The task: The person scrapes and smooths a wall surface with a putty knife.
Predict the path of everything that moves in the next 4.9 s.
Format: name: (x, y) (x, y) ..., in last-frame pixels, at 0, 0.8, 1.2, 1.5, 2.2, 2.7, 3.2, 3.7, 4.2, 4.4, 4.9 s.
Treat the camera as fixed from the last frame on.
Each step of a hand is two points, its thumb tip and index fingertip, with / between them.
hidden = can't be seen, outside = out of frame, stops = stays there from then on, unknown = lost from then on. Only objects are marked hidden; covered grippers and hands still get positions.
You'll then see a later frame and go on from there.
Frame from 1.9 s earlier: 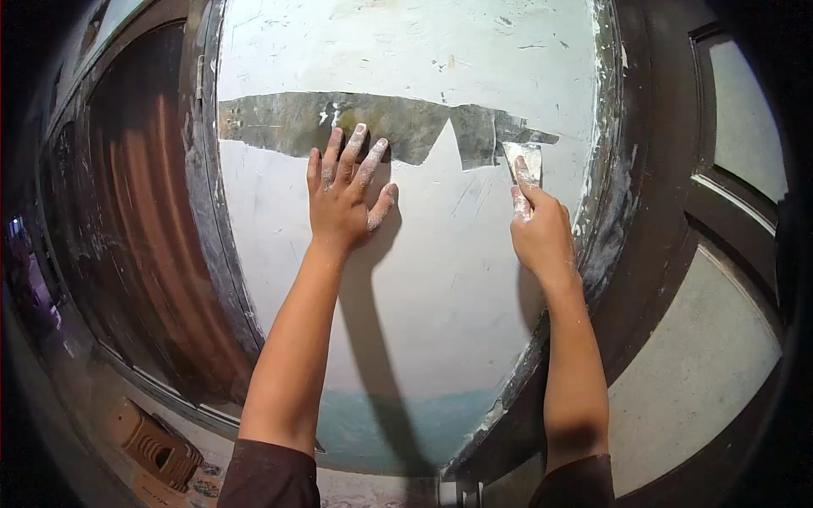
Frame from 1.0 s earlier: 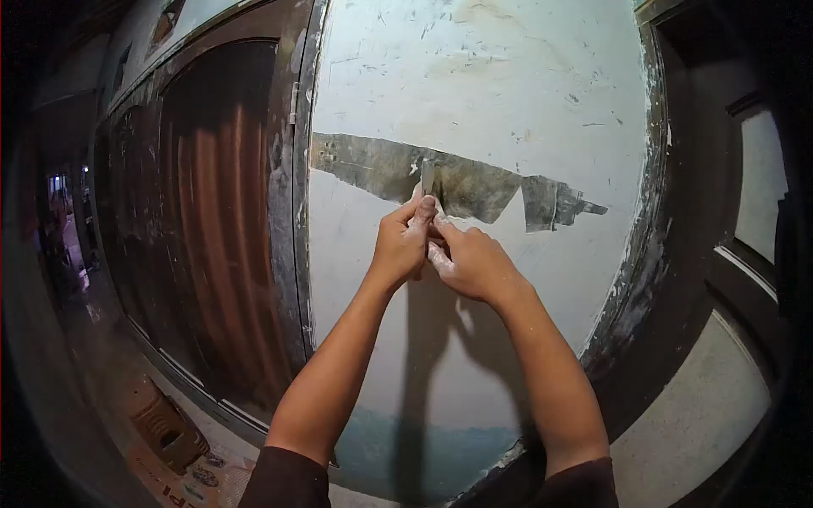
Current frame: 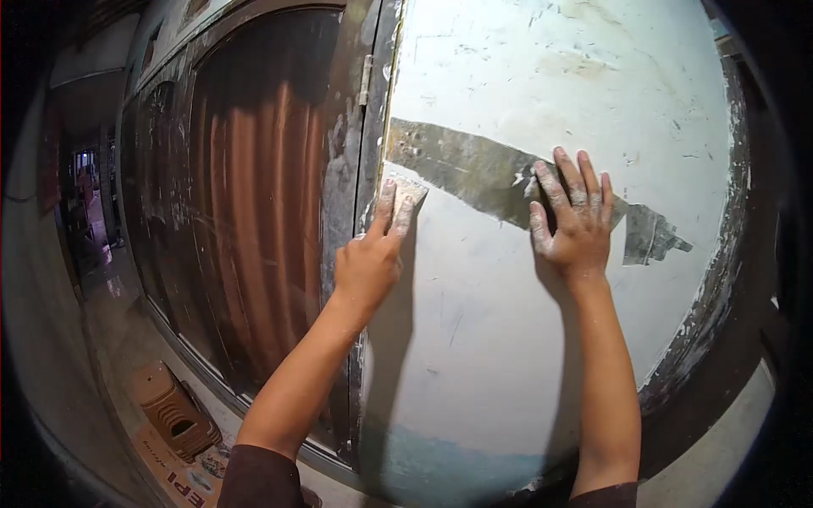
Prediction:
metal putty knife: (404, 203) (404, 199) (403, 193) (399, 193) (397, 193) (392, 198) (391, 190) (385, 188) (382, 181) (381, 184) (392, 196)
left hand: (380, 249)/(407, 202) (387, 247)/(404, 213) (390, 247)/(402, 218) (383, 247)/(404, 199) (376, 243)/(395, 202) (377, 243)/(395, 199) (375, 242)/(394, 195) (370, 229)/(389, 193) (368, 226)/(386, 192) (368, 228)/(384, 195) (377, 241)/(390, 220)

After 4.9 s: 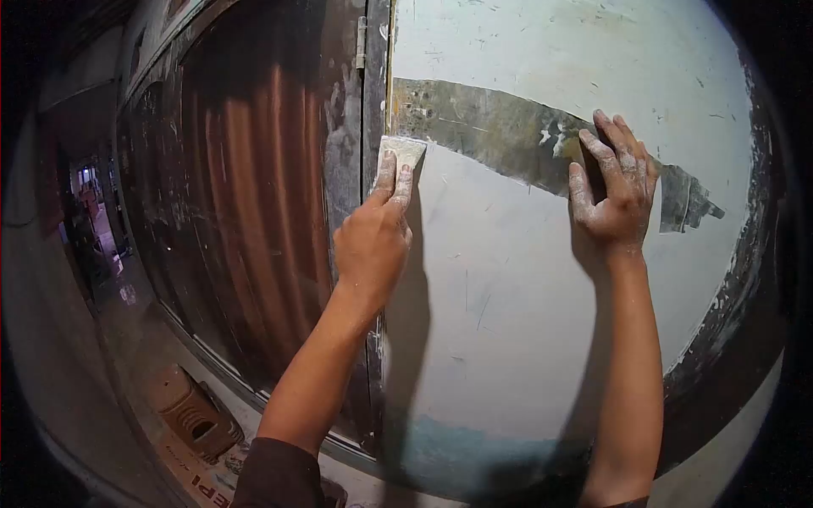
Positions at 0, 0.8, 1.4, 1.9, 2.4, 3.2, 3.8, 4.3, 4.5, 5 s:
metal putty knife: (400, 165) (405, 163) (408, 163) (410, 166) (413, 166) (415, 168) (420, 168) (425, 160) (422, 173) (427, 171)
left hand: (387, 217)/(400, 193) (390, 219)/(403, 193) (391, 223)/(405, 195) (397, 232)/(407, 200) (398, 224)/(410, 199) (400, 229)/(411, 204) (408, 226)/(415, 206) (408, 226)/(415, 201) (408, 237)/(418, 210) (411, 229)/(426, 200)

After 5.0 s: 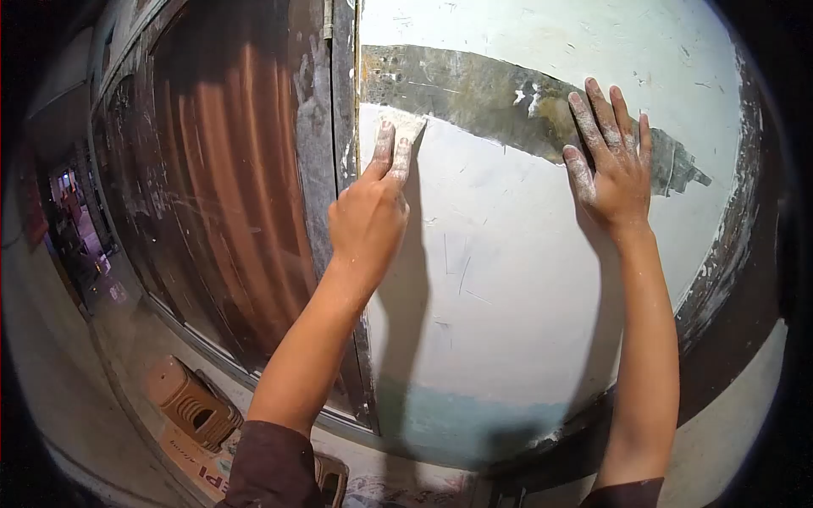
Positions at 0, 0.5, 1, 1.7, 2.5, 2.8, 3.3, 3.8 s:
metal putty knife: (399, 136) (404, 138) (404, 130) (408, 136) (412, 148) (415, 148) (421, 144) (427, 141)
left hand: (385, 195)/(399, 164) (386, 195)/(403, 155) (390, 183)/(412, 137) (396, 189)/(418, 144) (400, 203)/(419, 161) (402, 202)/(425, 157) (406, 198)/(425, 158) (414, 193)/(433, 154)
right hand: (569, 145)/(570, 96) (572, 148)/(571, 99) (584, 153)/(579, 106) (593, 152)/(588, 112) stops

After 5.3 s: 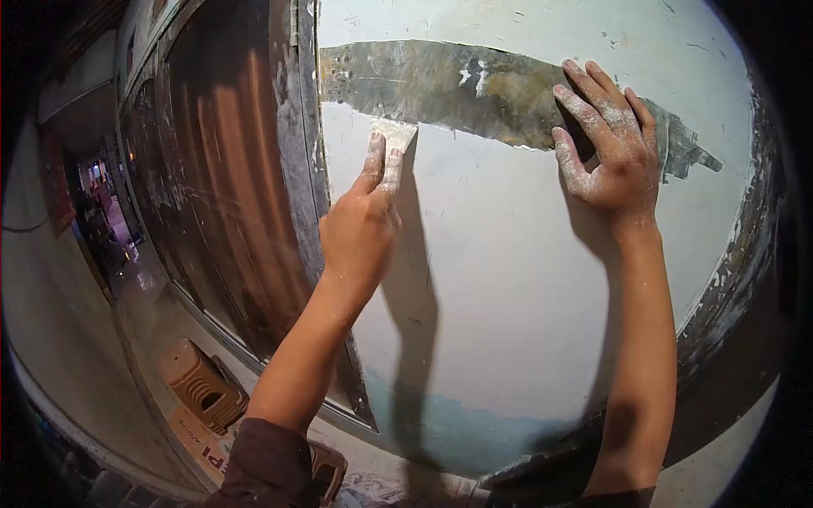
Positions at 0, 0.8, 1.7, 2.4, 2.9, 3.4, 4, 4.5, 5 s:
metal putty knife: (390, 146) (394, 148) (400, 145) (405, 150) (408, 149) (414, 146) (417, 151) (422, 148) (424, 154)
left hand: (379, 200)/(392, 168) (382, 201)/(398, 167) (387, 202)/(404, 167) (392, 206)/(411, 173) (394, 209)/(413, 169) (399, 210)/(417, 173) (399, 209)/(422, 166) (406, 208)/(428, 157) (413, 215)/(434, 163)

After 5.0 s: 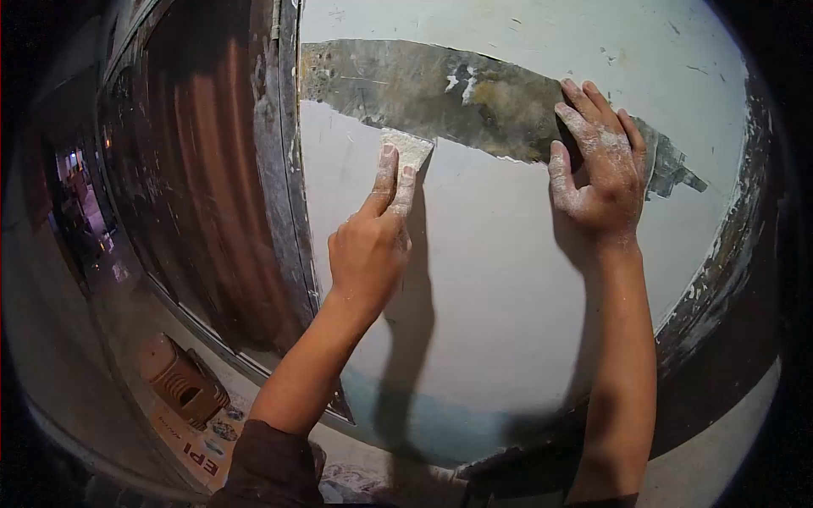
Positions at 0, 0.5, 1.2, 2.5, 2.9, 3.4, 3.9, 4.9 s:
metal putty knife: (403, 159) (406, 151) (410, 161) (417, 161) (420, 164) (423, 163) (426, 159) (427, 168)
left hand: (389, 220)/(412, 169) (387, 219)/(408, 171) (392, 220)/(414, 183) (397, 226)/(417, 189) (400, 226)/(423, 185) (402, 225)/(428, 176) (402, 223)/(426, 178) (410, 226)/(430, 190)
right hand: (566, 145)/(560, 114) (569, 149)/(560, 119) (568, 151)/(560, 123) (598, 163)/(590, 112) (600, 163)/(591, 111) (599, 163)/(592, 111) (600, 164)/(594, 115) (598, 165)/(594, 120)

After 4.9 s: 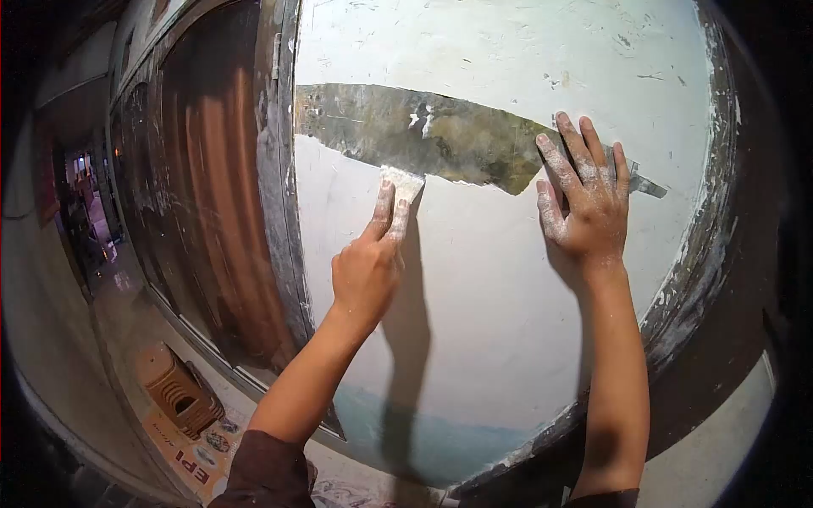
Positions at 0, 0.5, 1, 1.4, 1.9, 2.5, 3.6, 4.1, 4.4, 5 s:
metal putty knife: (398, 193) (404, 193) (411, 191) (415, 192) (419, 200) (434, 196) (451, 199) (459, 195) (464, 202) (467, 211)
left hand: (382, 242)/(400, 212) (390, 244)/(410, 209) (391, 247)/(412, 210) (397, 244)/(417, 206) (402, 254)/(423, 215) (414, 252)/(434, 210) (432, 258)/(455, 211) (438, 255)/(459, 212) (444, 262)/(465, 217) (444, 270)/(470, 231)

